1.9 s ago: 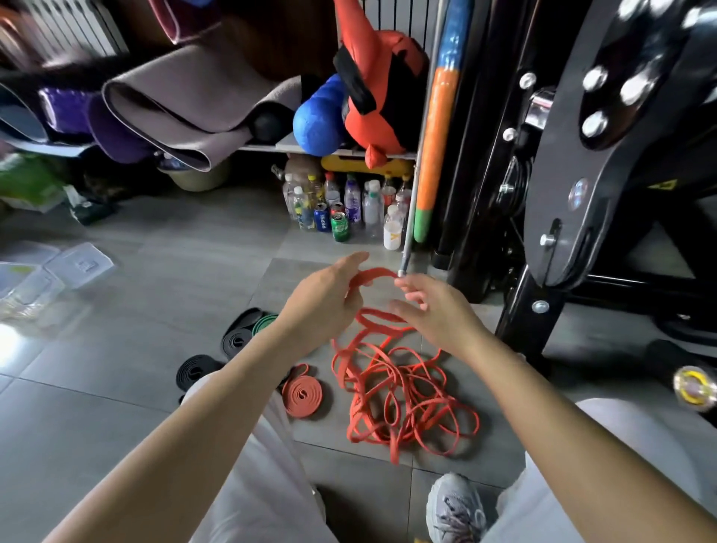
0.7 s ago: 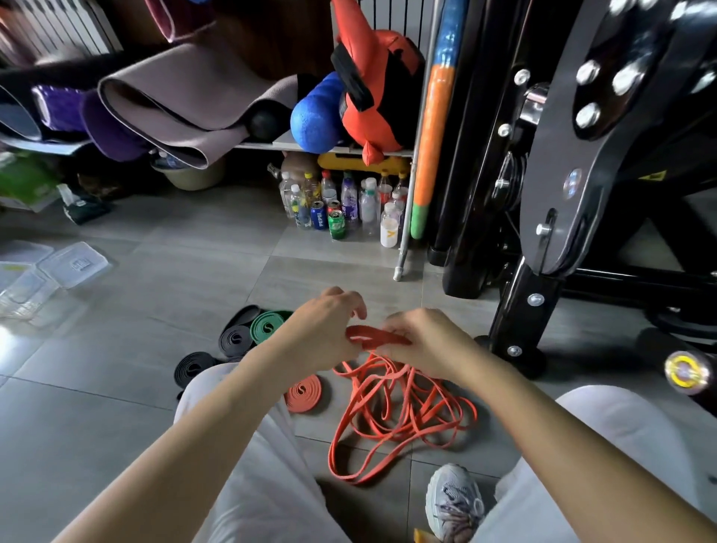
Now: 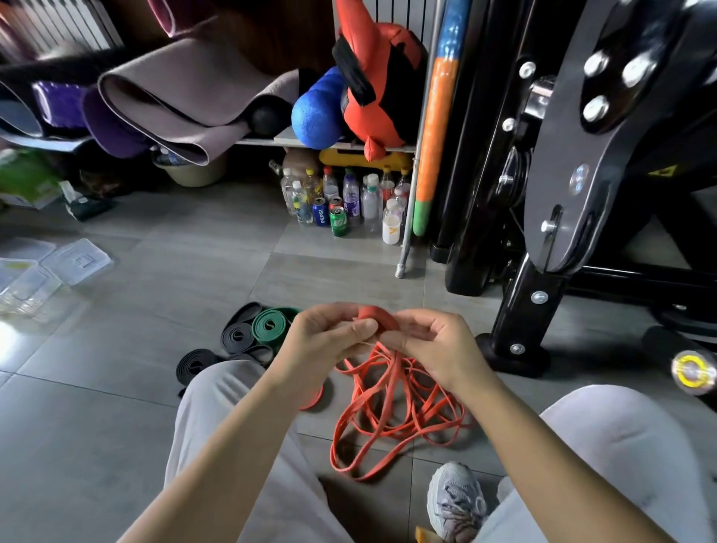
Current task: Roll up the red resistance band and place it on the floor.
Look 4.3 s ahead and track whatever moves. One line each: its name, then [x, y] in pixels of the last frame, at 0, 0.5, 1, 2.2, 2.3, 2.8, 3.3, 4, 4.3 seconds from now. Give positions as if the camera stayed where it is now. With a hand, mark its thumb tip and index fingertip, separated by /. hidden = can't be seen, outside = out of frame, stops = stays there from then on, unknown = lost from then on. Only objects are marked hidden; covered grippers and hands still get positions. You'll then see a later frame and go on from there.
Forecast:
red resistance band: [378, 318] [368, 307] [370, 323] [374, 354] [370, 351] [376, 328] [367, 340] [371, 351] [374, 338]
left hand: [376, 326]/[382, 319] [360, 317]/[372, 307] [358, 332]/[370, 320] [362, 362]/[368, 350] [356, 356]/[362, 347] [372, 343]/[377, 336] [354, 338]/[361, 325] [357, 353]/[373, 333] [356, 341]/[362, 326]
right hand: [379, 341]/[377, 320] [369, 324]/[367, 309] [367, 334]/[365, 320] [374, 366]/[373, 354] [369, 364]/[366, 352] [377, 341]/[375, 330] [366, 356]/[367, 346] [371, 363]/[375, 357] [383, 359]/[380, 342]

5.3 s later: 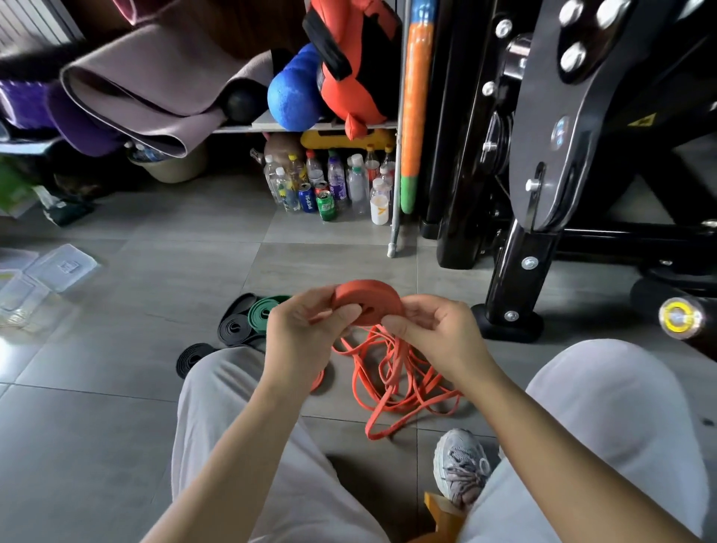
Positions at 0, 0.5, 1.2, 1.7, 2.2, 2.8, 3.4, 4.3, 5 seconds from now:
red resistance band: [367, 301] [367, 321] [370, 293] [350, 296] [321, 277] [322, 308] [321, 309] [323, 322] [307, 286]
left hand: [358, 309]/[359, 291] [361, 321]/[372, 306] [359, 299]/[357, 289] [342, 302]/[348, 285] [317, 287]/[320, 273] [305, 302]/[311, 289] [320, 310]/[321, 279] [317, 333]/[308, 295] [281, 292]/[278, 275]
right hand: [383, 320]/[384, 307] [376, 328]/[369, 313] [386, 305]/[385, 290] [361, 309]/[359, 293] [335, 296]/[330, 277] [335, 326]/[325, 309] [322, 316]/[310, 310] [341, 325]/[334, 310] [341, 311]/[333, 285]

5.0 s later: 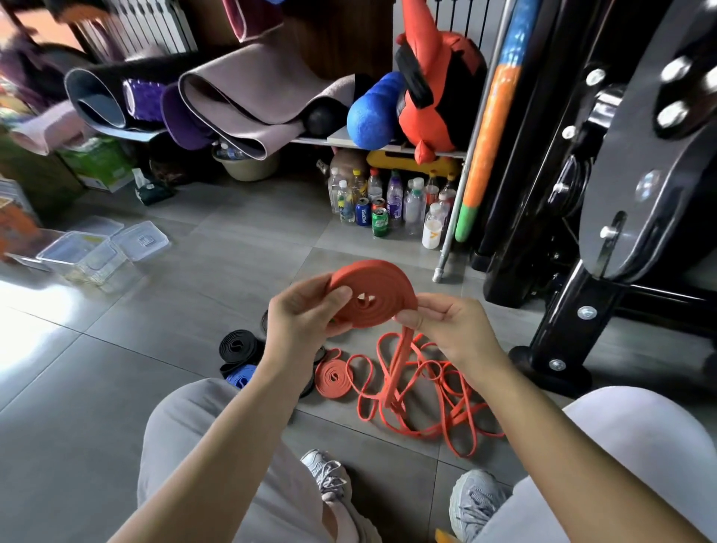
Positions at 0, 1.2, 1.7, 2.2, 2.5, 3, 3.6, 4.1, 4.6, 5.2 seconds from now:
red resistance band: [372, 292] [358, 255] [358, 256] [356, 255] [364, 268] [375, 282] [338, 263] [339, 349] [352, 366] [339, 376]
red resistance band: [441, 399] [441, 399] [441, 399] [441, 399] [441, 399] [441, 399] [429, 378] [431, 340] [426, 352] [433, 356]
left hand: [348, 293]/[349, 277] [332, 253]/[329, 234] [357, 250]/[357, 233] [352, 243]/[349, 230] [354, 263]/[349, 245] [366, 267]/[371, 251] [323, 249]/[325, 234] [333, 341]/[330, 328] [343, 357]/[340, 346] [334, 364]/[334, 344]
right hand: [398, 321]/[395, 295] [384, 288]/[381, 265] [367, 257]/[362, 245] [382, 272]/[378, 252] [390, 279]/[382, 260] [386, 316]/[386, 302] [412, 323]/[414, 317] [435, 244]/[440, 238] [437, 259]/[440, 250] [472, 256]/[474, 266]

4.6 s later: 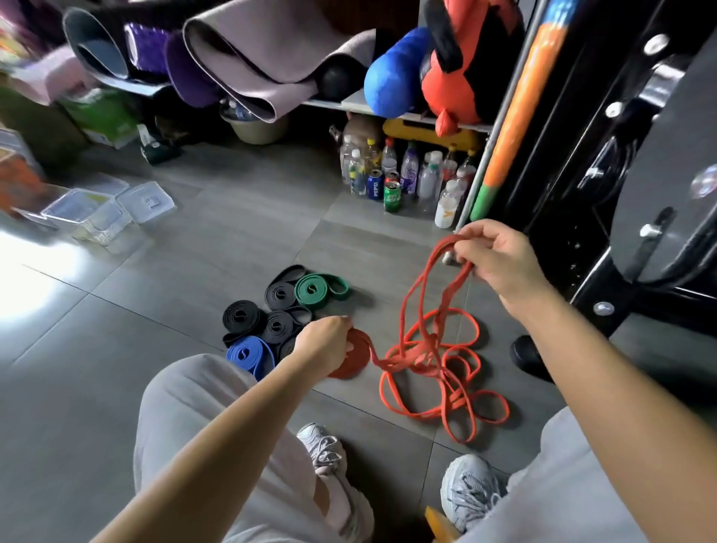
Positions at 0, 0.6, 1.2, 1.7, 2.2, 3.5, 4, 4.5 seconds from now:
red resistance band: [354, 353] [340, 360] [368, 333] [378, 324] [374, 326] [344, 253] [358, 266] [371, 257]
red resistance band: [435, 354] [440, 353] [436, 380] stops
left hand: [346, 341]/[343, 328] [336, 347]/[337, 326] [360, 320]/[362, 302] [375, 297]/[376, 291] [365, 311]/[366, 287] [327, 240]/[324, 223] [345, 250]/[344, 228] [354, 243]/[349, 231]
right hand: [453, 248]/[458, 239] [491, 245]/[491, 257] [382, 337]/[378, 327] [400, 321]/[396, 306] [388, 326]/[387, 307] [395, 294]/[390, 288] [389, 281]/[385, 270] [402, 264]/[400, 242]

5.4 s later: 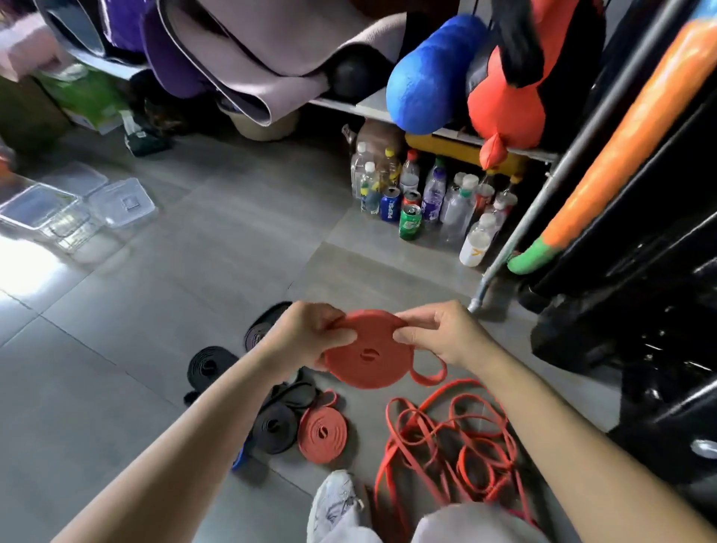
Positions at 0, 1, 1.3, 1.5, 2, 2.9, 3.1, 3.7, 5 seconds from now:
red resistance band: [369, 349] [369, 410] [365, 407] [365, 406] [366, 405] [365, 399] stops
red resistance band: [454, 448] [454, 448] [454, 448] [454, 448] [454, 448] [442, 468] [456, 464] [552, 504] [531, 494]
left hand: [351, 335]/[351, 330] [337, 445]/[326, 420] [353, 459]/[349, 415] [345, 487]/[347, 442] [351, 441]/[350, 427] [401, 423]/[393, 406] [437, 418]/[430, 417] [696, 412]/outside outside
right hand: [394, 338]/[387, 316] [381, 395]/[371, 383] [374, 388]/[364, 378] [375, 381]/[366, 369] [377, 383]/[382, 373] [415, 415]/[407, 410] [445, 404]/[441, 396] [549, 481]/[559, 476] outside

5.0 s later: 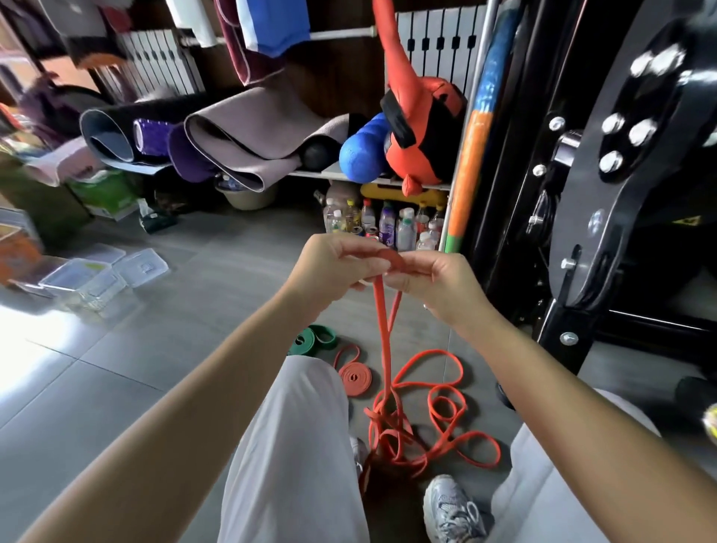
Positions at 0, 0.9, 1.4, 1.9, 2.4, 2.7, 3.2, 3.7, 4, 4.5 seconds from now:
red resistance band: [388, 262] [373, 341] [366, 326] [369, 332] [376, 350] [371, 324] [375, 340] [373, 312] [377, 337] [363, 301]
left hand: [385, 266]/[390, 251] [368, 343]/[363, 336] [363, 333]/[363, 320] [363, 342]/[369, 334] [374, 354]/[379, 327] [360, 326]/[369, 319] [367, 340]/[376, 312] [377, 327]/[374, 316] [372, 340]/[380, 316] [352, 306]/[360, 293]
right hand: [388, 283]/[383, 252] [370, 343]/[372, 344] [369, 347]/[367, 326] [371, 347]/[368, 334] [375, 356]/[367, 351] [377, 345]/[371, 334] [374, 350]/[370, 343] [377, 331]/[375, 314] [377, 347]/[369, 341] [371, 330]/[369, 306]

